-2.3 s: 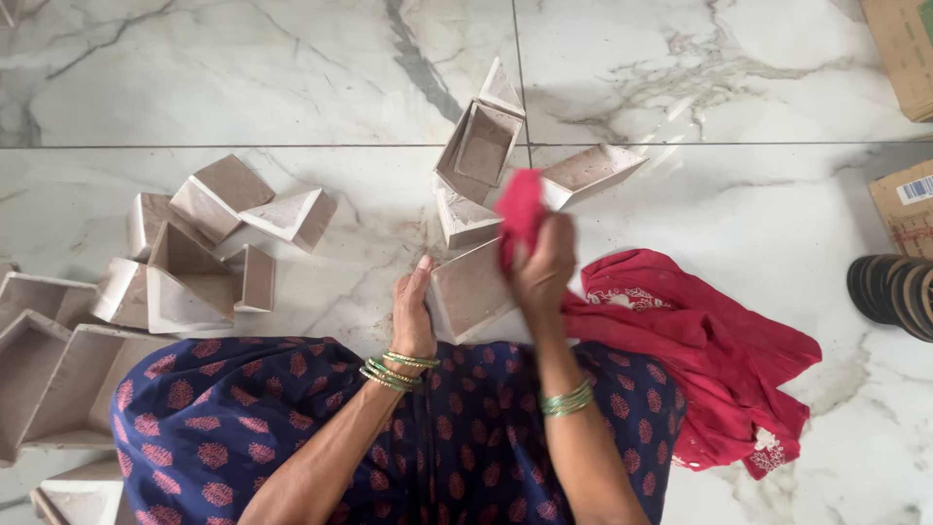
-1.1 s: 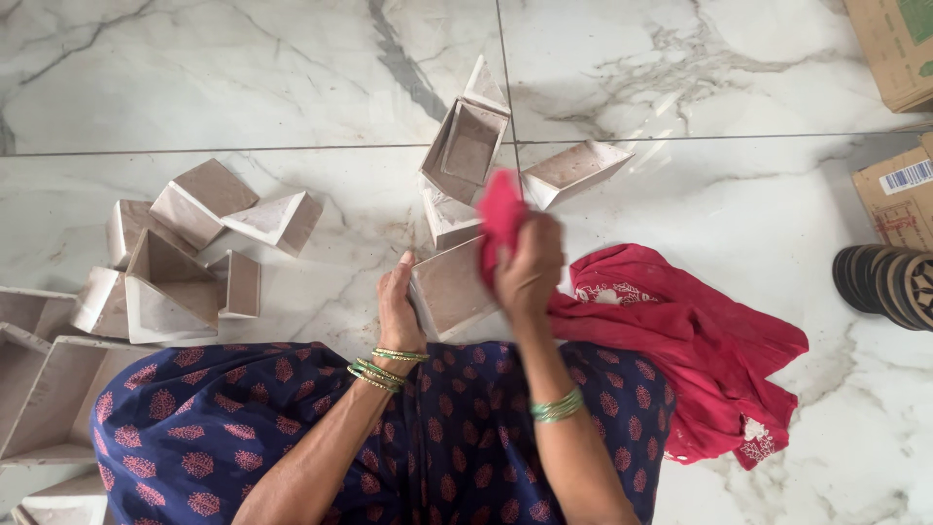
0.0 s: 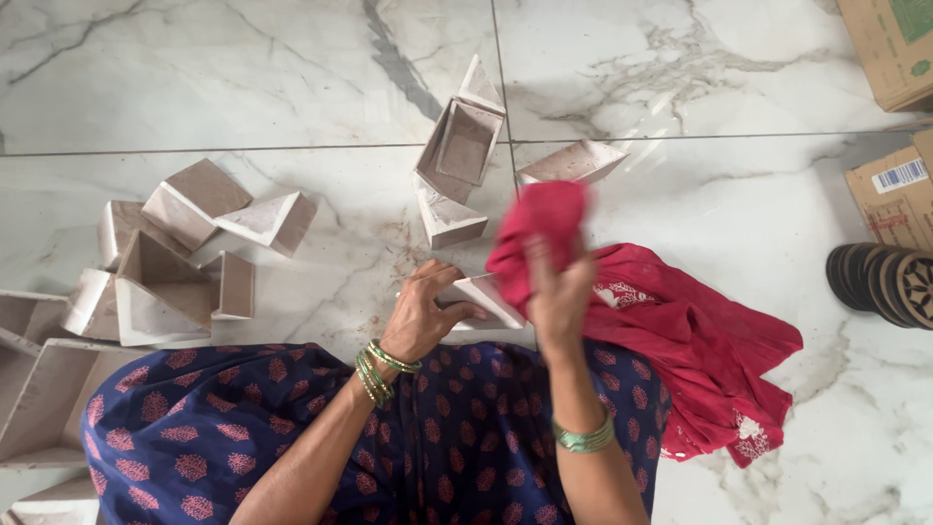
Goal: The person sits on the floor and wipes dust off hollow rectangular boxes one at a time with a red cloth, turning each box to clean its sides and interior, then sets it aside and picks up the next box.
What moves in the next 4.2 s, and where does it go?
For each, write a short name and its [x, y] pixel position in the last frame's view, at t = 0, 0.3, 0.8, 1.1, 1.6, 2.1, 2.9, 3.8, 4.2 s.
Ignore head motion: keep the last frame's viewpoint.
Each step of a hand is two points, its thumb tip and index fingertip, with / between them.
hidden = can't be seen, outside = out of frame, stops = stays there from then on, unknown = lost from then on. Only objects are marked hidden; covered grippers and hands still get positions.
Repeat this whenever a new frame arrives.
hollow angular beige box: [478, 302] [475, 305] [444, 309] [483, 285] [462, 305] [445, 307] [464, 273] [472, 296] [488, 288]
left hand: [486, 315]/[470, 286] [473, 326]/[458, 301] [467, 316]/[459, 288] [470, 307]/[448, 292] [479, 320]/[472, 298] [405, 271]/[421, 290] [482, 318]/[469, 303] [451, 311]/[431, 295] [457, 353]/[467, 284]
right hand: [530, 237]/[532, 221] [513, 226]/[521, 215] [473, 256]/[489, 226] [551, 220]/[531, 223] [489, 245]/[504, 231] [472, 248]/[495, 244] [565, 224]/[569, 210] [531, 228]/[519, 236] [527, 248]/[528, 244]

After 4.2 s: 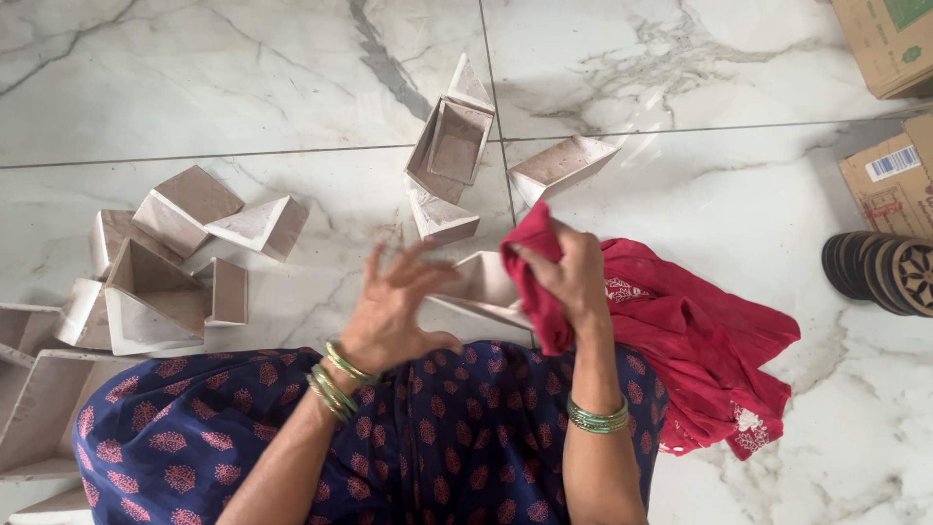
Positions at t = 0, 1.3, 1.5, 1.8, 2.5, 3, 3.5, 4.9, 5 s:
red embroidered cloth: [656, 324] [649, 323] [658, 324] [657, 323] [642, 326] [637, 329] [638, 323] stops
hollow angular beige box: [483, 287] [456, 293] [481, 290] [472, 306] [440, 301] [460, 280] [428, 271] [442, 246] [434, 247]
left hand: [453, 353]/[461, 284] [461, 323]/[457, 305] [467, 322]/[470, 306] [439, 354]/[455, 286] [405, 275]/[414, 307] [405, 275]/[424, 287] [373, 253]/[401, 256] [424, 257]/[406, 241] [417, 258]/[403, 242]
right hand: [521, 246]/[522, 242] [489, 231]/[502, 228] [551, 212]/[534, 217] [519, 221]/[513, 244] [465, 240]/[480, 234] [450, 276]/[457, 258] [500, 269]/[500, 248] [430, 283]/[420, 267] [452, 275]/[441, 253]

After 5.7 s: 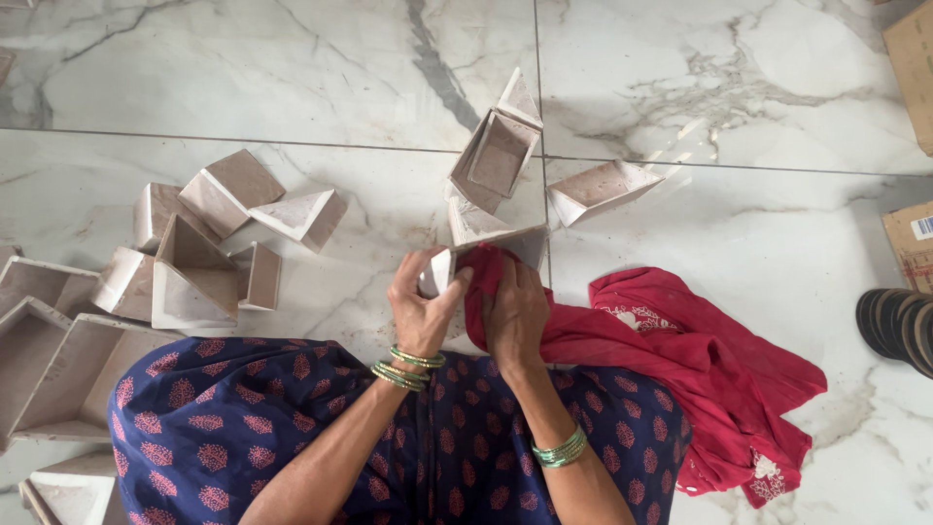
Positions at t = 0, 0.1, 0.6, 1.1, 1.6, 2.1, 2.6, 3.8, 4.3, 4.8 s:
hollow angular beige box: [484, 254] [486, 254] [463, 257] [476, 259] [484, 270] [461, 263] [459, 234] [476, 256] [439, 236] [455, 232]
left hand: [466, 276]/[448, 253] [470, 276]/[448, 253] [447, 252]/[429, 236] [462, 276]/[442, 254] [468, 287]/[452, 262] [447, 254]/[423, 234] [491, 295]/[432, 213] [477, 281]/[441, 220] [444, 251]/[394, 195] [456, 259]/[417, 200]
right hand: [489, 286]/[502, 253] [478, 294]/[485, 266] [519, 290]/[521, 273] [492, 291]/[489, 271] [500, 301]/[499, 283] [497, 300]/[496, 276] [458, 307]/[475, 292] [457, 319]/[459, 307] [511, 296]/[507, 282] [460, 326]/[452, 309]

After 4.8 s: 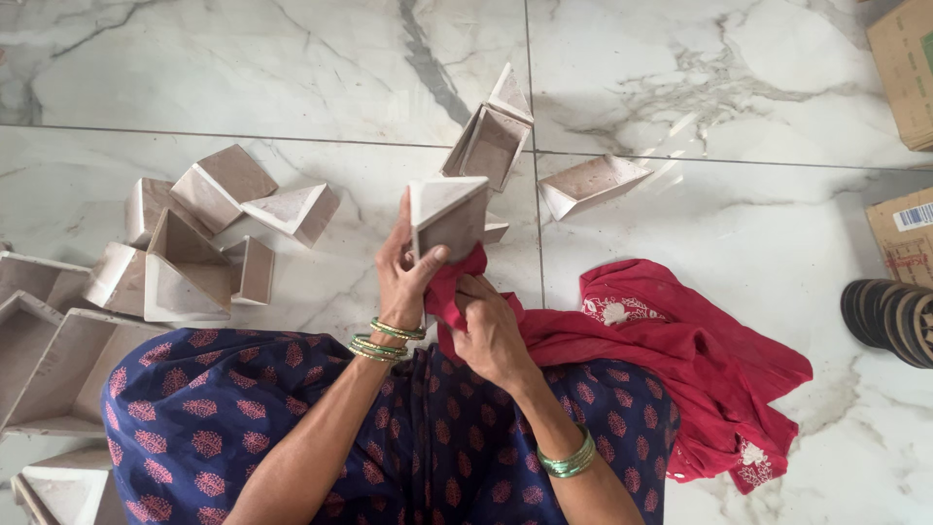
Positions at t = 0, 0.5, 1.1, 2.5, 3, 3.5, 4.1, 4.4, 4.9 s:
hollow angular beige box: [448, 226] [429, 238] [466, 246] [471, 249] [486, 248] [477, 273] [449, 248] [467, 206] [428, 236]
left hand: [448, 253]/[409, 195] [398, 212]/[423, 210] [455, 248]/[447, 236] [442, 245]/[450, 230] [466, 258]/[471, 239] [456, 252]/[460, 237] [414, 216]/[411, 254] [432, 237]/[416, 194] [396, 232]/[386, 207]
right hand: [453, 319]/[445, 303] [464, 286]/[463, 279] [496, 258]/[525, 235] [530, 289]/[532, 268] [461, 309]/[457, 286] [503, 293]/[504, 270] [506, 280]/[496, 265] [496, 267]/[504, 265] [522, 253]/[540, 245]

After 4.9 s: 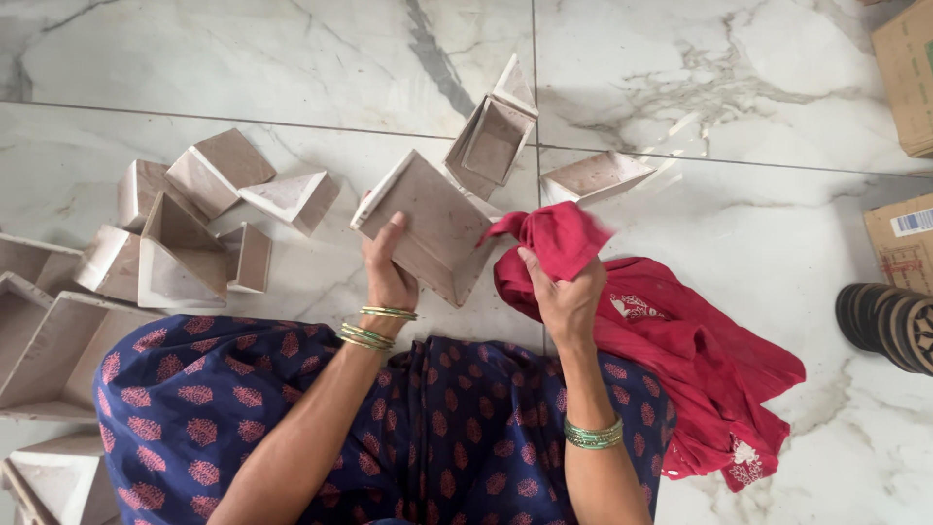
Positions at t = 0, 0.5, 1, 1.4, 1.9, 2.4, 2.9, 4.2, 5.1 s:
red embroidered cloth: [659, 335] [655, 338] [665, 340] [658, 340] [652, 339] [652, 333] [686, 328] [645, 351] [674, 346]
hollow angular beige box: [427, 227] [426, 236] [442, 257] [473, 288] [472, 284] [327, 205] [243, 198] stops
hollow angular beige box: [598, 178] [598, 178] [598, 178] [598, 178] [598, 178] [598, 178] [598, 178] [588, 180] [433, 251]
left hand: [396, 223]/[386, 197] [400, 209]/[375, 175] [406, 209]/[408, 189] [470, 247]/[459, 219] [469, 243]/[461, 212] [269, 193]/[283, 196] [217, 193]/[245, 195] [550, 211]/[550, 176] [362, 217]/[384, 240]
right hand: [522, 248]/[541, 240] [487, 299]/[490, 297] [500, 297]/[509, 279] [465, 283]/[468, 259] [456, 293]/[460, 263] [520, 267]/[525, 260] [656, 261]/[673, 252] [489, 322]/[490, 302] [593, 276]/[610, 259]

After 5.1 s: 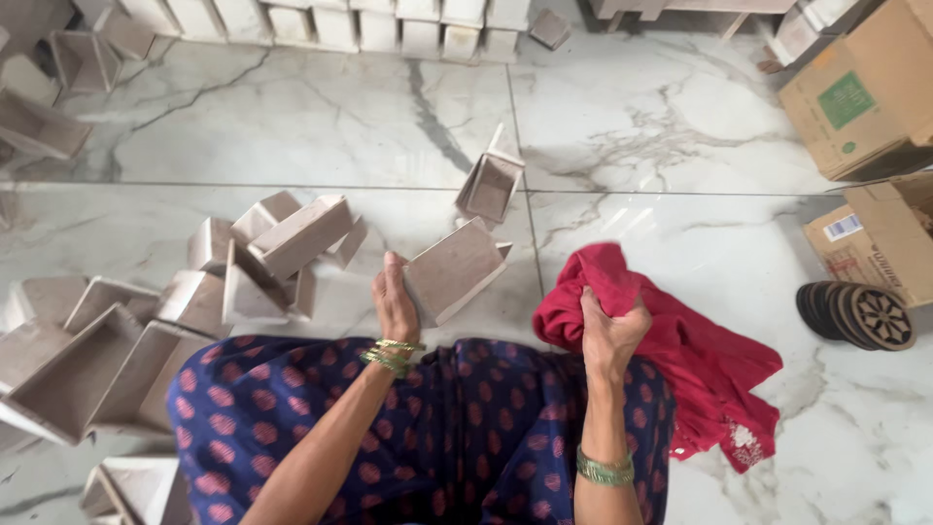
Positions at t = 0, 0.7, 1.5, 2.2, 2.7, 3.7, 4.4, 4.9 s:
red embroidered cloth: [663, 338] [611, 324] [660, 330] [617, 313] [639, 329] [649, 331] stops
hollow angular beige box: [453, 271] [446, 302] [489, 303] [476, 288] [479, 295] [484, 291] [465, 286] [463, 296]
left hand: [388, 255]/[405, 276] [424, 264]/[455, 283] [417, 258]/[449, 275] [498, 306]/[486, 272] [491, 310]/[476, 290] [477, 309]/[463, 292] [460, 300]/[465, 286] [457, 301]/[458, 286]
right hand: [586, 287]/[599, 272] [470, 273]/[464, 248] [552, 260]/[543, 266] [516, 275]/[507, 248] [513, 270]/[504, 229] [553, 269]/[543, 275] [519, 281]/[510, 277] [528, 305]/[525, 285]

